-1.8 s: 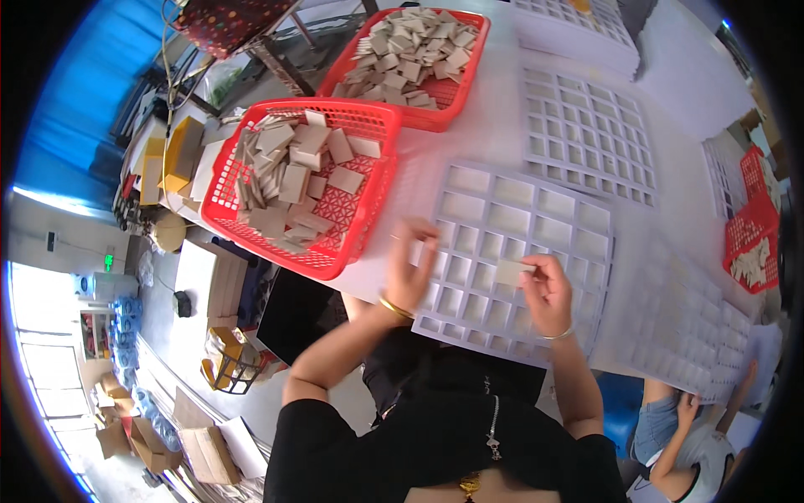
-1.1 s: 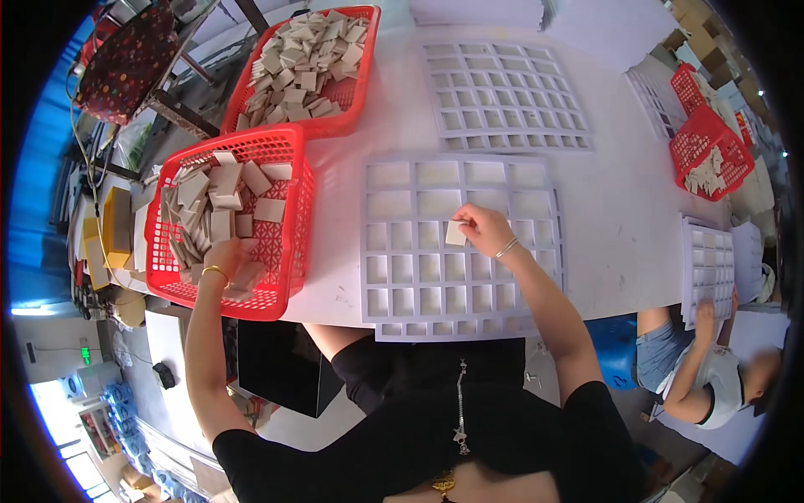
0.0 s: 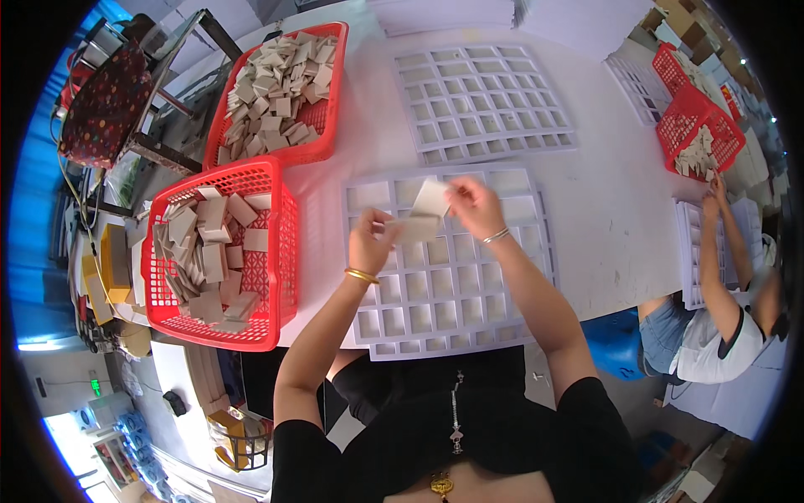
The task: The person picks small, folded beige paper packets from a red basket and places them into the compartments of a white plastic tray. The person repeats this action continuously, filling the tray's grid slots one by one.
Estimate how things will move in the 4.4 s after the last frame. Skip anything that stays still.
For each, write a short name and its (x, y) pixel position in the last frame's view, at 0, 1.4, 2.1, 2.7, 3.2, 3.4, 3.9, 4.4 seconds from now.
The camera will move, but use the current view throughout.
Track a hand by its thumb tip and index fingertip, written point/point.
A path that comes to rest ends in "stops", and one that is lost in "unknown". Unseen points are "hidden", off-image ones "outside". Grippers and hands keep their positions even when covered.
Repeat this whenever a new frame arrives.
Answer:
large beige packet: (432, 197) (413, 192) stops
bunch of small beige packets: hidden hidden hidden hidden hidden (303, 154) (290, 121) (385, 170)
left hand: (399, 226)/(390, 221) (404, 231)/(414, 211) (418, 243)/(438, 222) (343, 128)/(346, 123) (306, 162)/(307, 135) (302, 160)/(301, 136) (293, 128)/(285, 115) (386, 167)/(389, 159)
right hand: (447, 195)/(447, 186) (431, 194)/(424, 184) (441, 199)/(421, 194) (436, 209)/(419, 202) (433, 220)/(417, 205) (432, 220)/(416, 204) (433, 219)/(417, 204) (424, 171)/(420, 164)

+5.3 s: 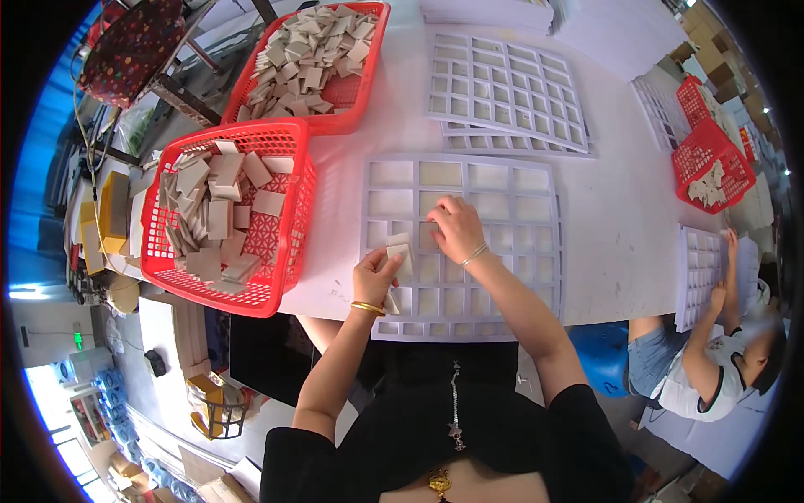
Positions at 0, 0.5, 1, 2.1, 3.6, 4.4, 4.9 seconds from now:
white grid tray: (461, 236) (461, 236) (461, 236) (461, 236) (637, 268) (655, 271) (655, 271)
bunch of small beige packets: (398, 255) (411, 270) (418, 268) hidden (496, 248) (439, 256) (437, 257)
small beige packet: hidden (445, 253) (457, 264) (453, 267) hidden hidden hidden
small beige packet: hidden hidden hidden hidden hidden (485, 257) (463, 258)
left hand: (398, 254)/(397, 251) (413, 265)/(405, 261) (412, 264)/(400, 260) (426, 282)/(424, 281) (512, 233)/(512, 228) (436, 246)/(433, 242) (430, 269)/(436, 263)
right hand: (432, 225)/(431, 215) (451, 247)/(453, 241) (463, 255)/(463, 249) (460, 279)/(458, 280) (637, 276)/(647, 264) (492, 252)/(492, 239) (470, 253)/(468, 243)

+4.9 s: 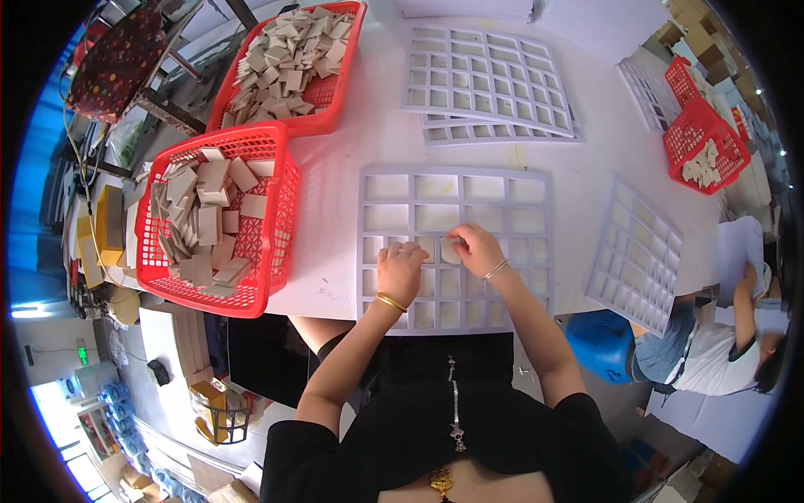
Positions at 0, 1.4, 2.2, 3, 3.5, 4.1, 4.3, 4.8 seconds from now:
large beige packet: hidden (195, 196) (502, 182) (471, 177) (435, 188) stops
large beige packet: hidden (196, 203) (429, 203) (438, 220) (438, 220) stops
left hand: (417, 263)/(423, 257) (212, 204)/(189, 190) (434, 224)/(428, 186) (441, 254)/(447, 230) (435, 260)/(442, 236) (284, 102)/(281, 91) (294, 120)/(284, 103) (285, 79)/(272, 70)
right hand: (457, 244)/(454, 235) (459, 268)/(454, 266) (515, 194)/(514, 191) (486, 187)/(489, 182) (451, 189)/(453, 177) (441, 212)/(435, 203) (447, 217)/(438, 203) (441, 212)/(434, 201)

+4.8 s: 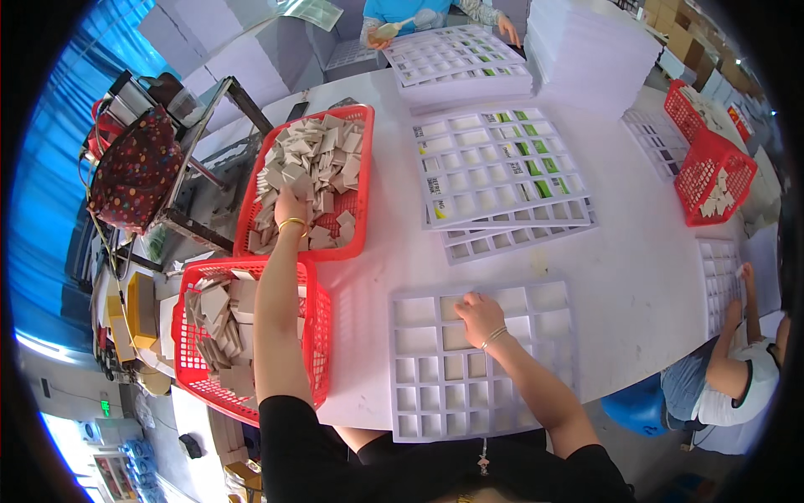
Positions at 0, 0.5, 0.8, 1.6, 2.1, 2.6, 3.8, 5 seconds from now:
white grid tray: (482, 361) (482, 361) (482, 361) (482, 361) (482, 361) (485, 366) (666, 316) (719, 299)
white grid tray: (515, 241) (515, 241) (515, 241) (515, 241) (515, 241) (515, 241) (515, 241) (483, 421)
white grid tray: (515, 223) (515, 223) (515, 223) (515, 223) (515, 223) (515, 223) (515, 223) (487, 410)
white grid tray with green print: (498, 163) (498, 163) (498, 163) (498, 163) (498, 163) (498, 163) (498, 163) (479, 322)
bunch of small beige packets: (297, 184) (431, 311) (442, 355) (452, 390) (453, 388) (454, 389) hidden hidden
small beige packet: hidden (442, 303) (463, 331) (493, 381) (477, 388) (478, 388) hidden hidden
small beige packet: hidden hidden hidden hidden hidden (406, 404) (436, 296) (382, 447)
left hand: (306, 193)/(292, 183) (436, 319)/(430, 304) (447, 344)/(443, 339) (443, 383)/(445, 377) (439, 407)/(445, 397) (403, 383)/(398, 367) (443, 286)/(434, 274) (382, 431)/(379, 424)
right hand: (469, 322)/(461, 312) (452, 311)/(455, 292) (476, 336)/(479, 323) (504, 378)/(501, 365) (482, 383)/(480, 378) (493, 388)/(489, 375) (613, 266)/(627, 247) (596, 387)/(605, 377)

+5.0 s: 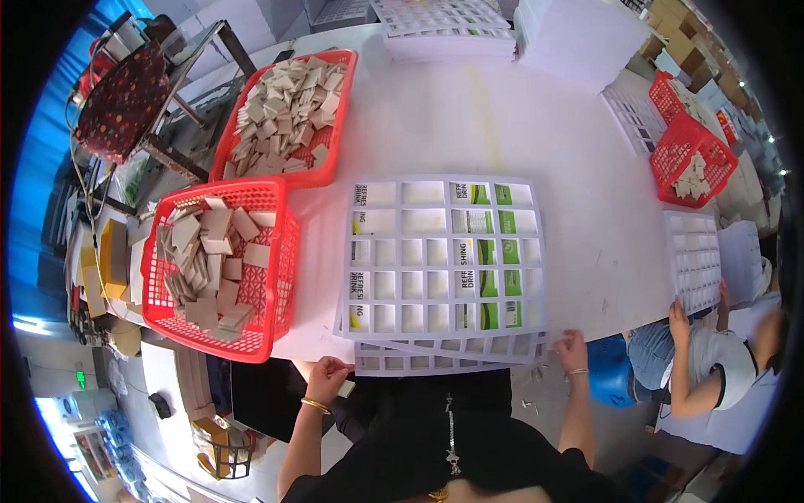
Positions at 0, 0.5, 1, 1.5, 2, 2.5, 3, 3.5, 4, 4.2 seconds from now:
small beige packet: (344, 389) (408, 341) (472, 261) (413, 255) (431, 253) stops
large beige packet: hidden hidden hidden (201, 244) (335, 216) (425, 191) (486, 181) (426, 194) (415, 198) (412, 198)
large beige packet: hidden hidden hidden (206, 252) (354, 233) (432, 211) (422, 223) (423, 224) (419, 227) (415, 227)
left hand: (344, 372)/(341, 364) (397, 333)/(395, 325) (237, 245)/(211, 222) (198, 253)/(195, 243) (336, 228)/(336, 221) (416, 198)/(411, 198) (405, 224)/(410, 209) (400, 247)/(416, 241) (397, 248)/(419, 243) (396, 245)/(412, 243)
right hand: (562, 339)/(570, 329) (414, 346)/(410, 331) (481, 270)/(485, 249) (422, 246)/(417, 239) (397, 253)/(397, 239) (435, 213)/(438, 202) (496, 187)/(508, 173) (440, 193)/(442, 184) (425, 205)/(414, 200) (420, 212)/(408, 206)

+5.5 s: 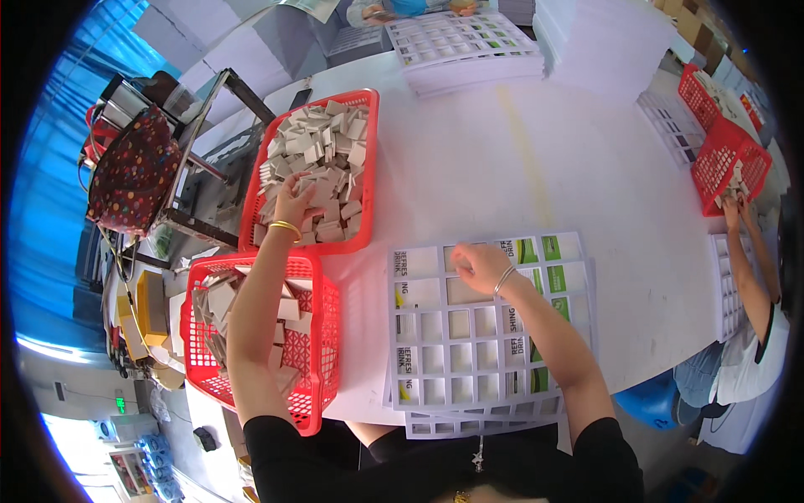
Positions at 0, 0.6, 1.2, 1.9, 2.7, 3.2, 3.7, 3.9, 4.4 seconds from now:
bunch of small beige packets: (310, 191) (428, 284) (450, 345) (457, 361) (457, 342) (450, 327) (437, 358) (449, 363) (388, 369)
small beige packet: hidden (466, 291) (478, 333) (479, 346) (486, 318) stops
small beige packet: hidden hidden hidden hidden hidden hidden (442, 343) (463, 342) (488, 350)
left hand: (313, 185)/(310, 172) (414, 273)/(422, 260) (455, 339)/(451, 325) (463, 357)/(457, 342) (464, 346)/(458, 327) (454, 332)/(449, 312) (439, 348)/(440, 334) (450, 347)/(453, 341) (376, 349)/(381, 349)
right hand: (463, 270)/(459, 259) (451, 291)/(458, 275) (475, 327)/(487, 317) (472, 348)/(480, 332) (490, 306)/(487, 296) (487, 323)/(479, 312) (473, 356)/(468, 341) (479, 351)/(478, 340) (495, 346)/(490, 341)

